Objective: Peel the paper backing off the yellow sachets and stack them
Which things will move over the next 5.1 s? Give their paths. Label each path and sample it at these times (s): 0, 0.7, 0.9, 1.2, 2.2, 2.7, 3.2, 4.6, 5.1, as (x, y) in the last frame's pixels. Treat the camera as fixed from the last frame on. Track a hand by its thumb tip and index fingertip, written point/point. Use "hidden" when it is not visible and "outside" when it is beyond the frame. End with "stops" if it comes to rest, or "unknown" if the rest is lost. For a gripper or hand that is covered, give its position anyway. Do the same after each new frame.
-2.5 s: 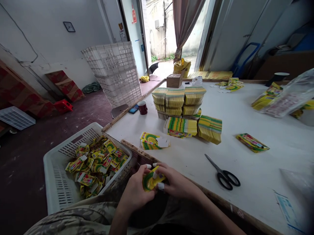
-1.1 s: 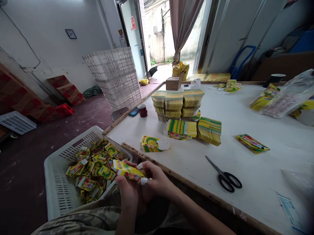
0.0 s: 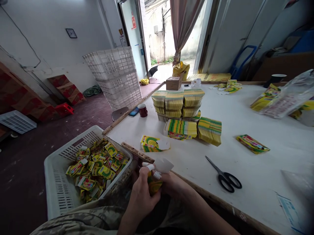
yellow-green printed paper sachet: (156, 179) (147, 174) (149, 176) (148, 178) (144, 173) (116, 160) hidden hidden hidden
yellow-green printed paper sachet: (155, 144) (155, 144) (155, 144) (155, 144) (155, 144) (155, 144) (149, 141) (157, 164) (185, 163)
left hand: (157, 187)/(152, 168) (152, 182)/(145, 166) (152, 185)/(146, 167) (151, 187)/(145, 168) (147, 179)/(138, 164) (124, 163)/(104, 158) (136, 173)/(131, 164) (134, 175)/(136, 156) (139, 163)/(149, 153)
right hand: (152, 173)/(144, 169) (156, 178)/(148, 169) (158, 182)/(152, 177) (156, 183)/(150, 178) (151, 175)/(146, 161) (155, 147)/(154, 140) (160, 148)/(155, 138) (144, 170)/(147, 157) (158, 177)/(160, 163)

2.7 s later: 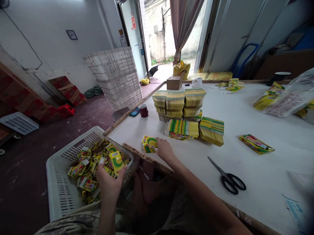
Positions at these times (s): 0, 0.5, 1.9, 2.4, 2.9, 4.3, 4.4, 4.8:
yellow-green printed paper sachet: (152, 144) (150, 142) (157, 168) (186, 166) (180, 164) (198, 173) (197, 172) (191, 205)
left hand: (125, 164)/(104, 159) (137, 174)/(132, 165) (135, 177)/(137, 157) (140, 164)/(150, 154) unknown
right hand: (156, 147)/(155, 140) (161, 149)/(156, 139) (145, 171)/(148, 157) (159, 178)/(161, 164) (160, 187)/(158, 172) (175, 172)/(170, 174) (178, 173)/(173, 175) (168, 187)/(162, 183)

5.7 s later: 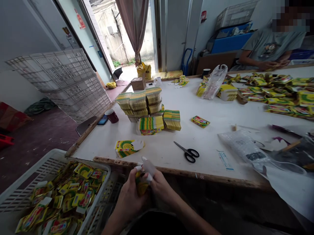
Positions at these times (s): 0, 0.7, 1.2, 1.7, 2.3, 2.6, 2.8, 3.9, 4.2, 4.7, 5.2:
yellow-green printed paper sachet: (143, 178) (138, 184) (138, 185) (139, 189) (141, 191) (141, 190) (139, 190) (139, 184) (138, 184) (131, 180) (111, 179)
left hand: (145, 187)/(139, 169) (144, 189)/(140, 167) (143, 191)/(140, 167) (145, 194)/(143, 170) (148, 200)/(144, 171) (149, 197)/(145, 171) (146, 199)/(143, 171) (143, 191)/(140, 168) (142, 190)/(140, 167) (133, 182)/(131, 166) unknown
right hand: (141, 175)/(137, 163) (148, 191)/(140, 186) (147, 192)/(141, 187) (149, 194)/(144, 189) (150, 197)/(145, 193) (152, 195)/(144, 188) (150, 193)/(142, 194) (146, 190)/(142, 184) (148, 189)/(142, 186) (145, 182)/(143, 164) (183, 131)/(183, 123)

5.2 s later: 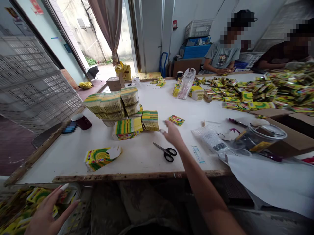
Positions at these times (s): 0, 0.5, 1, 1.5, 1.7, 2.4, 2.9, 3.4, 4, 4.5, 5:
yellow-green printed paper sachet: (82, 201) (48, 210) stops
colorful red and yellow flat packet: (176, 120) (173, 115) (112, 157) (75, 149) (74, 148) (71, 130) stops
yellow-green printed paper sachet: (102, 157) (102, 157) (102, 157) (102, 157) (102, 157) (102, 157) (102, 157) (102, 157) (98, 157) (94, 157) (79, 191)
right hand: (160, 131)/(160, 123) (173, 118)/(175, 112) (120, 165)/(118, 147) (135, 151)/(132, 142) (137, 150)/(133, 142) (136, 151)/(133, 147) (136, 150)/(133, 148) (135, 150)/(132, 148) (105, 158)/(103, 154) (104, 162)/(101, 153) (89, 212)/(92, 189)

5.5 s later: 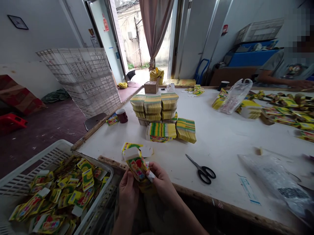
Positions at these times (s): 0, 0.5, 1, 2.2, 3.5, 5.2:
yellow-green printed paper sachet: (138, 168) (156, 157) (162, 148) (162, 149) (137, 169) (146, 185)
left hand: (131, 172)/(132, 167) (108, 136)/(104, 133) (111, 123)/(106, 119) (110, 119)/(103, 114) (124, 168)/(130, 164) (148, 195)/(145, 179)
right hand: (146, 172)/(144, 170) (158, 158)/(157, 154) (166, 148)/(164, 148) (165, 148)/(164, 148) (142, 172)/(140, 175) unknown

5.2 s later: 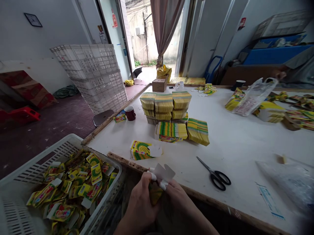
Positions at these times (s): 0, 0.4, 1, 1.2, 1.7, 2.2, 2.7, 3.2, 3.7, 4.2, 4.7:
yellow-green printed paper sachet: (158, 185) (152, 184) (152, 179) (141, 177) hidden hidden hidden hidden hidden hidden hidden
yellow-green printed paper sachet: (146, 150) (146, 150) (146, 150) (146, 150) (142, 149) (126, 169) (139, 165) (146, 180) (148, 181) (138, 187) (143, 186)
left hand: (160, 197)/(157, 179) (156, 190)/(153, 170) (153, 191)/(150, 168) (137, 183)/(132, 164) (128, 181)/(125, 171) (115, 168)/(125, 157) (130, 163)/(131, 159) (148, 192)/(146, 172) (152, 190)/(143, 172) (147, 189)/(143, 173) (145, 197)/(143, 177)

